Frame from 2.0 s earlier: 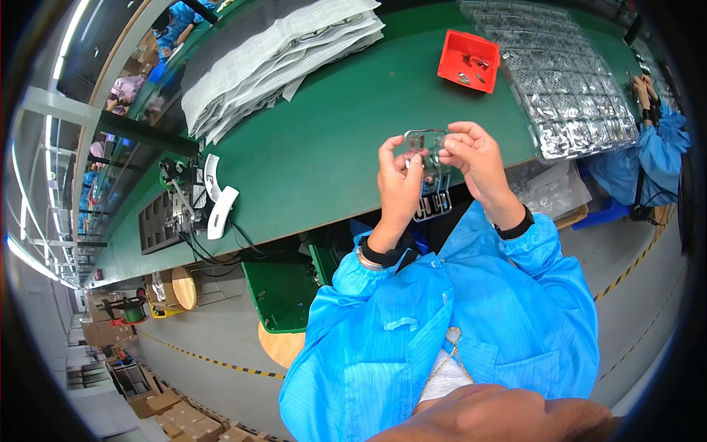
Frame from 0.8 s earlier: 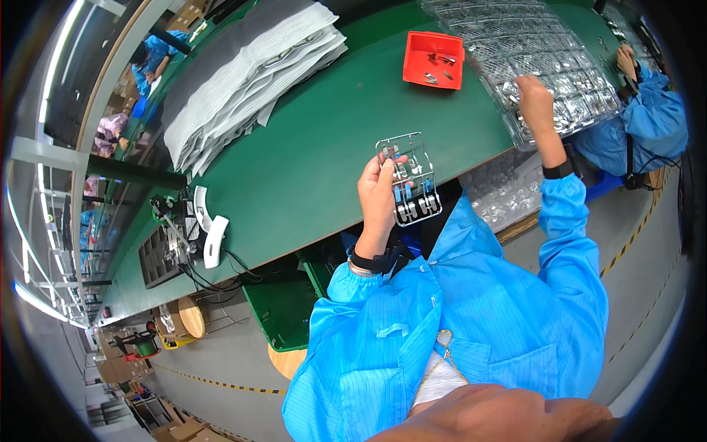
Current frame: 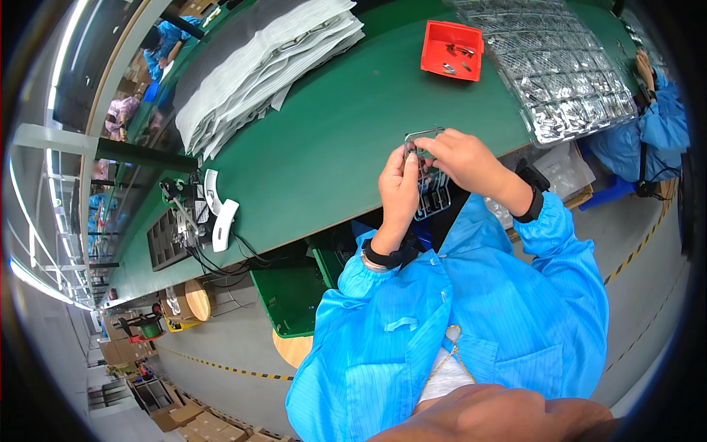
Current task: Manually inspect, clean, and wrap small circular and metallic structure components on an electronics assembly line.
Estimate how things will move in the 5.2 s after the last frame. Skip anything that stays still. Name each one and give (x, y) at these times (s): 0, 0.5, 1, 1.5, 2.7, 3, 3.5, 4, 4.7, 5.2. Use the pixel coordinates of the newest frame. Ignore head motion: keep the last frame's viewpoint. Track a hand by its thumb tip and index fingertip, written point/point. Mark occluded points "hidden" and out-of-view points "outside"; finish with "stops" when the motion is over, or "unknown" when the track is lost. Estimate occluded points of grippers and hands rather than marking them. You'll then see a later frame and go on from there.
chrome sprue frame: (426, 173) (424, 168) (421, 165) (432, 165) (416, 162) (410, 158) (406, 156) (421, 158) (421, 159) (416, 157)
small chrome part: hidden (436, 158) (437, 163) (440, 175) (455, 47) hidden hidden hidden hidden hidden
left hand: (414, 158)/(418, 145) (411, 160)/(417, 147) (419, 166)/(410, 147) (435, 170)/(425, 150) (400, 155)/(401, 146) (394, 153)/(398, 144) (392, 156)/(393, 142) (421, 161)/(409, 141) (405, 153)/(408, 137) (398, 149)/(415, 142)
right hand: (438, 165)/(423, 147) (439, 162)/(445, 154) (447, 160)/(441, 157) (450, 173)/(437, 167) (473, 64)/(466, 52) (463, 103)/(457, 88) (440, 170)/(430, 153) (443, 164)/(443, 145) (446, 169)/(437, 145) (447, 162)/(444, 158)

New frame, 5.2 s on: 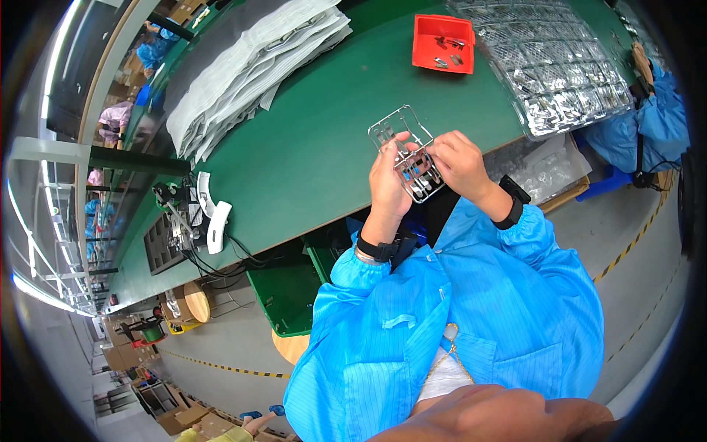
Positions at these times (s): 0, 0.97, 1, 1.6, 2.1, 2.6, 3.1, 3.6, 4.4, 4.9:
chrome sprue frame: (407, 152) (413, 147) (413, 147) (409, 137) (410, 140) (378, 137) (410, 144) (415, 140) (412, 142) (410, 144)
small chrome part: hidden hidden hidden hidden (429, 136) (433, 129) (410, 146) (418, 145) (524, 77) hidden
left hand: (388, 145)/(405, 137) (399, 151)/(415, 150) (399, 151)/(415, 151) (400, 150)/(411, 144) (403, 152)/(414, 147) (365, 148)/(378, 143) (408, 152)/(374, 128) (415, 152)/(391, 125) (410, 158)/(368, 131) (407, 160)/(370, 130)
right hand: (438, 156)/(435, 153) (440, 153)/(425, 146) (439, 154)/(424, 148) (438, 138)/(437, 109) (434, 145)/(423, 137) (443, 125)/(428, 125) (426, 149)/(413, 145) (432, 147)/(418, 142) (533, 83)/(530, 79) (535, 83)/(533, 82)

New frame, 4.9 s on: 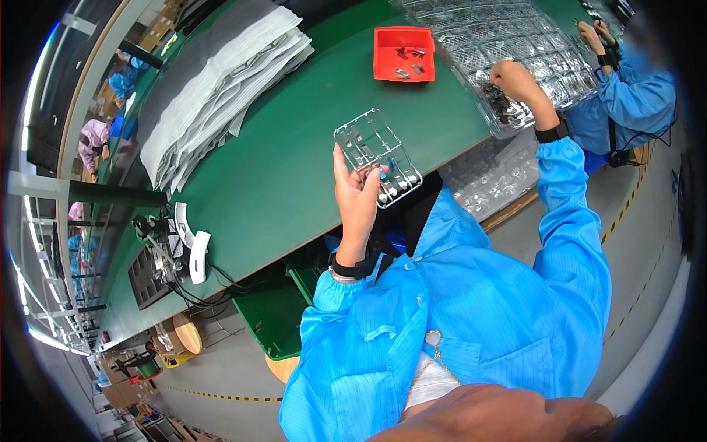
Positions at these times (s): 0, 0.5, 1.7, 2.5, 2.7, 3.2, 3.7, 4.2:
chrome sprue frame: (378, 157) (382, 152) (370, 169) (386, 159) (376, 158) stops
small chrome part: hidden hidden (406, 195) (399, 181) (405, 151) hidden hidden hidden
left hand: (376, 174)/(338, 148) (387, 169)/(342, 145) (364, 176)/(371, 169) (387, 177)/(396, 174) (380, 175)/(382, 164) (363, 173)/(331, 153) (372, 173)/(360, 150) (382, 175)/(367, 152)
right hand: (498, 82)/(496, 81) (422, 169)/(412, 157) (431, 215)/(430, 212) (406, 181)/(407, 166) (412, 151)/(412, 142) (404, 115)/(400, 104) (393, 175)/(378, 161) (388, 170)/(370, 146)

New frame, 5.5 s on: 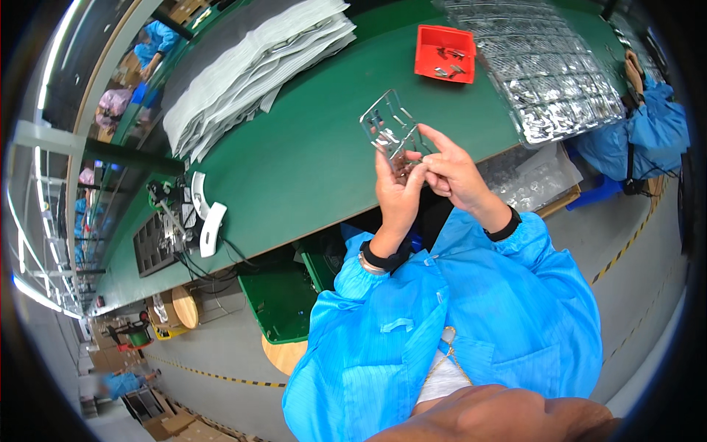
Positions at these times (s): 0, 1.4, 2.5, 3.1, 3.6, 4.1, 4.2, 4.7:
chrome sprue frame: (398, 138) (385, 139) (376, 144) (373, 148) (379, 145) (394, 145) (408, 141) (417, 147)
small chrome part: (420, 162) (515, 88) (512, 92) (514, 98) (512, 95) hidden hidden hidden
left hand: (422, 168)/(385, 138) (388, 160)/(381, 143) (376, 166)/(365, 149) (376, 168)/(362, 151) (381, 167)/(369, 149) (393, 165)/(394, 154) (402, 163)/(405, 152) (413, 169)/(418, 156)
right hand: (431, 161)/(423, 131) (524, 92)/(523, 91) (518, 100)/(519, 95) (523, 103)/(522, 101) (527, 104)/(518, 95) (526, 117)/(522, 102) (500, 149)/(494, 130) (438, 184)/(420, 158)

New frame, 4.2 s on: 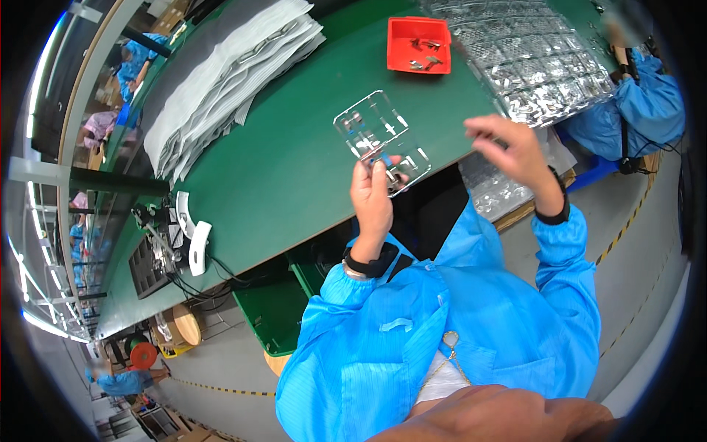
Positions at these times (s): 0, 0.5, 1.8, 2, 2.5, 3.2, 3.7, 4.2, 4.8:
chrome sprue frame: (382, 144) (392, 149) (374, 142) (388, 139) (399, 143) (363, 143) (372, 145) (376, 146) (389, 150)
small chrome part: hidden hidden (410, 170) (409, 169) (413, 175) (424, 62) hidden hidden hidden
left hand: (379, 167)/(381, 155) (390, 173)/(395, 159) (391, 174)/(383, 161) (405, 177)/(394, 160) (408, 180)/(401, 165) (357, 168)/(370, 163) (367, 172)/(382, 169) (364, 169)/(380, 169) (378, 169)/(390, 171)
right hand: (482, 142)/(473, 122) (418, 185)/(394, 161) (420, 175)/(416, 167) (422, 175)/(416, 171) (426, 179)/(417, 177) (434, 69)/(430, 62) (395, 188)/(372, 153) (402, 195)/(394, 189) (413, 199)/(409, 193)

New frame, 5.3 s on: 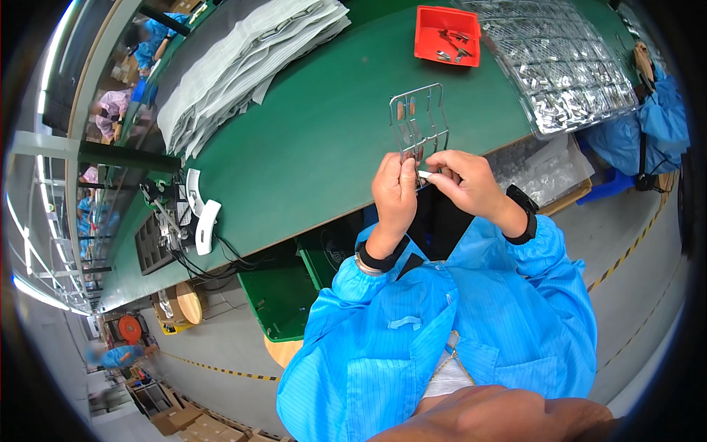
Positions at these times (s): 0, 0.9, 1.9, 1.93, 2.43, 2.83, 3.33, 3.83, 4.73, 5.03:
chrome sprue frame: (421, 137) (425, 135) (407, 134) (406, 135) (403, 134) (408, 141) (410, 147) (415, 151) (411, 145) (410, 144)
small chrome part: (424, 173) (430, 169) (465, 36) (461, 37) hidden hidden hidden hidden hidden hidden
left hand: (411, 163)/(417, 165) (434, 177)/(422, 157) (395, 158)/(401, 154) (394, 158)/(401, 154) (395, 156)/(406, 154) (415, 168)/(417, 162) (404, 164)/(415, 164) (413, 162)/(422, 161) (418, 170)/(418, 159) (408, 163)/(418, 159)
right hand: (437, 183)/(437, 171) (440, 171)/(434, 170) (478, 40)/(473, 35) (471, 37)/(467, 33) (420, 157)/(410, 142) (423, 160)/(418, 146) (430, 181)/(421, 165) (437, 185)/(432, 174) (428, 163)/(427, 136) (428, 162)/(431, 133)

